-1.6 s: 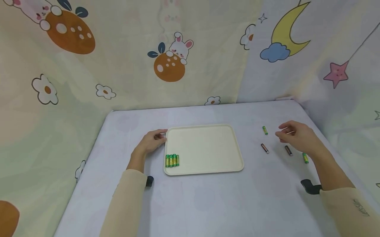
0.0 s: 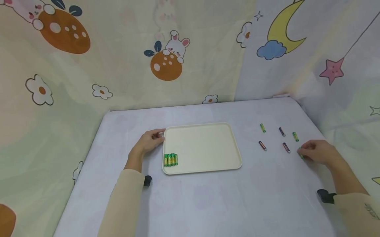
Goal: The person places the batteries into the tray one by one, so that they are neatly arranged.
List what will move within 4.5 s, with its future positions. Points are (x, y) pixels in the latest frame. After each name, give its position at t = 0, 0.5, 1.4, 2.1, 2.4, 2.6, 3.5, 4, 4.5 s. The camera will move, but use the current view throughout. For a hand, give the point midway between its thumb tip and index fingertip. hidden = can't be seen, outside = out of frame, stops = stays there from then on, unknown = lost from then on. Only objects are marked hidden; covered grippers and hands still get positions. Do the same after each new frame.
green battery: (301, 155) (283, 144) (242, 138) (212, 143) (203, 147) (197, 151) (181, 159) stops
right hand: (305, 151) (285, 140) (243, 136) (213, 141) (203, 146) (197, 150) (180, 155) (189, 151) (211, 143)

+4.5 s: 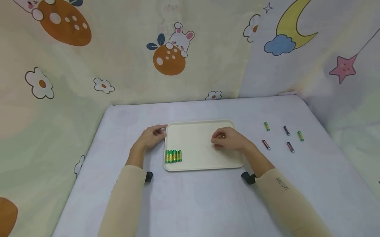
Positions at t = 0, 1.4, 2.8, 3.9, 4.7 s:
green battery: (267, 126) (267, 126) (265, 127) (220, 133) (195, 148)
right hand: (214, 141) (265, 116) (269, 126) (223, 132) (196, 147)

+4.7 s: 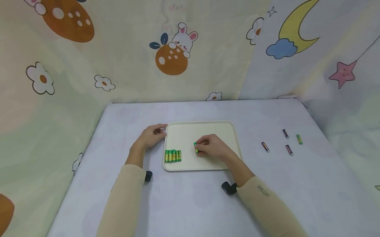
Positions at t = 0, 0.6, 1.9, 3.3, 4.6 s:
green battery: (196, 148) (185, 154) stops
right hand: (197, 147) (185, 154) (213, 146) (272, 138) (306, 137)

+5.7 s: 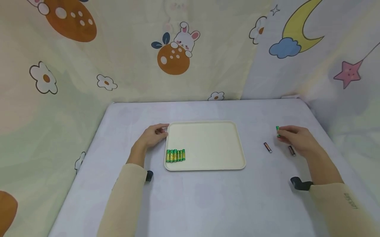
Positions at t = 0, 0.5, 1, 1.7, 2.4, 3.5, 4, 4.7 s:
green battery: (278, 132) (246, 132) (216, 137) (194, 151) (187, 156) stops
right hand: (280, 131) (248, 131) (218, 138) (195, 152) (198, 154) (246, 143) (258, 139) (272, 138)

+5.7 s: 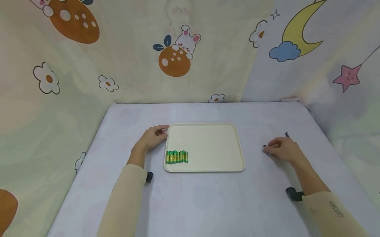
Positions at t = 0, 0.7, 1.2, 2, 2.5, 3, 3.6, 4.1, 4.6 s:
dark purple and red battery: (267, 149) (255, 144) (236, 139) (202, 150) (193, 156) (189, 157) stops
right hand: (269, 149) (256, 143) (238, 138) (202, 150) (193, 156) (193, 155) (206, 154) (226, 149) (249, 144)

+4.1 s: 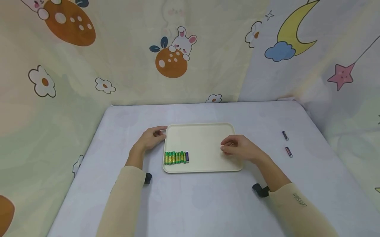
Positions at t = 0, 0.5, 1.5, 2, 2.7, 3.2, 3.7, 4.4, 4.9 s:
dark purple and red battery: (289, 152) (289, 152) (289, 152) (289, 152) (286, 151) (265, 146) (244, 142) (214, 146) (197, 153)
right hand: (224, 149) (247, 143) (284, 141) (292, 146) (288, 148) (266, 143) (246, 139) (215, 144) (197, 152)

